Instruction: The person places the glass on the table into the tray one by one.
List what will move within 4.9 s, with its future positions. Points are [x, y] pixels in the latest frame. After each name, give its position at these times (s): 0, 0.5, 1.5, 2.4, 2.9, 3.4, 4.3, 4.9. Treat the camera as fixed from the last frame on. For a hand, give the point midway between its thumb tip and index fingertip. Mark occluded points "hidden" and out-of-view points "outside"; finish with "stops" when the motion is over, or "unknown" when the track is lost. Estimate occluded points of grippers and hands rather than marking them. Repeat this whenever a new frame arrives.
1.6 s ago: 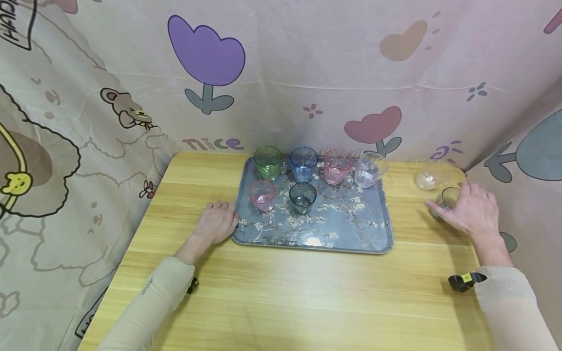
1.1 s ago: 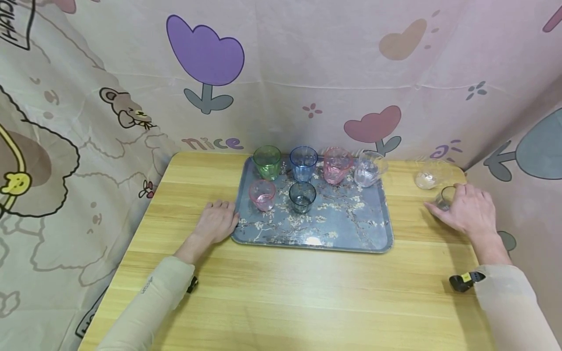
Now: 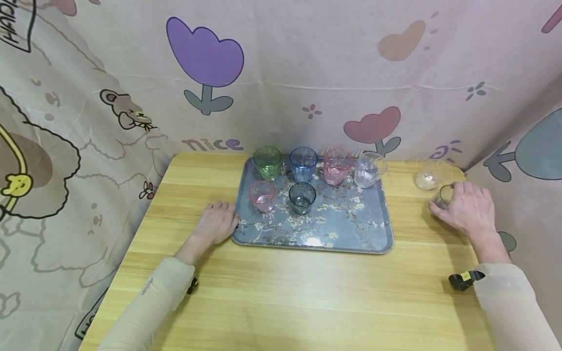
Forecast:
small light blue glass: [445, 200] [443, 195] [428, 189] [402, 193] [383, 192] [365, 190] [345, 191] [337, 194]
right hand: [444, 201] [440, 196] [426, 189] [397, 187] [376, 188] [353, 188] [334, 192] [326, 195]

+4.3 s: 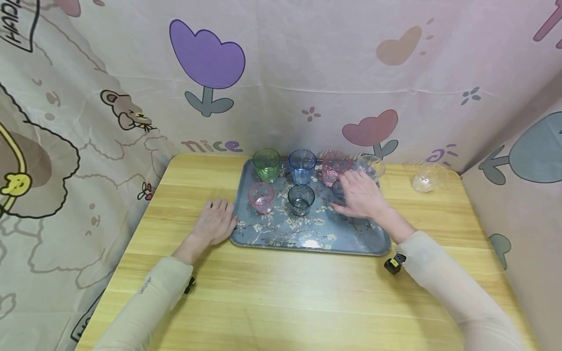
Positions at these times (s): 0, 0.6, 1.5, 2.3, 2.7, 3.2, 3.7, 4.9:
small light blue glass: [343, 193] [335, 196] stops
right hand: [332, 194] [325, 197] [320, 199] [319, 196] [329, 193] [352, 183] [379, 171] [412, 163]

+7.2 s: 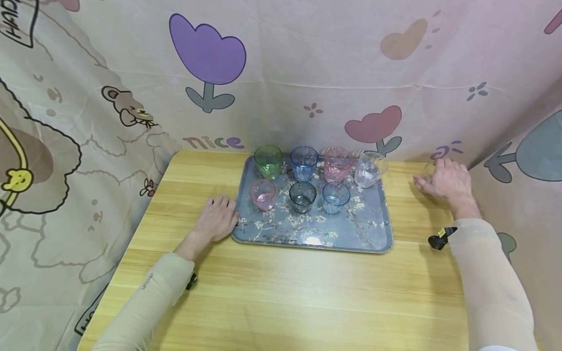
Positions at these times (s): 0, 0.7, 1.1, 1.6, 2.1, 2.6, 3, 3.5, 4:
small clear glass: [430, 175] [430, 175] [429, 175] [422, 175] [414, 177] [404, 184] [393, 189] [380, 196] [371, 200]
right hand: [425, 168] [426, 170] [424, 170] [417, 170] [408, 173] [399, 180] [386, 184] [370, 190] [359, 195]

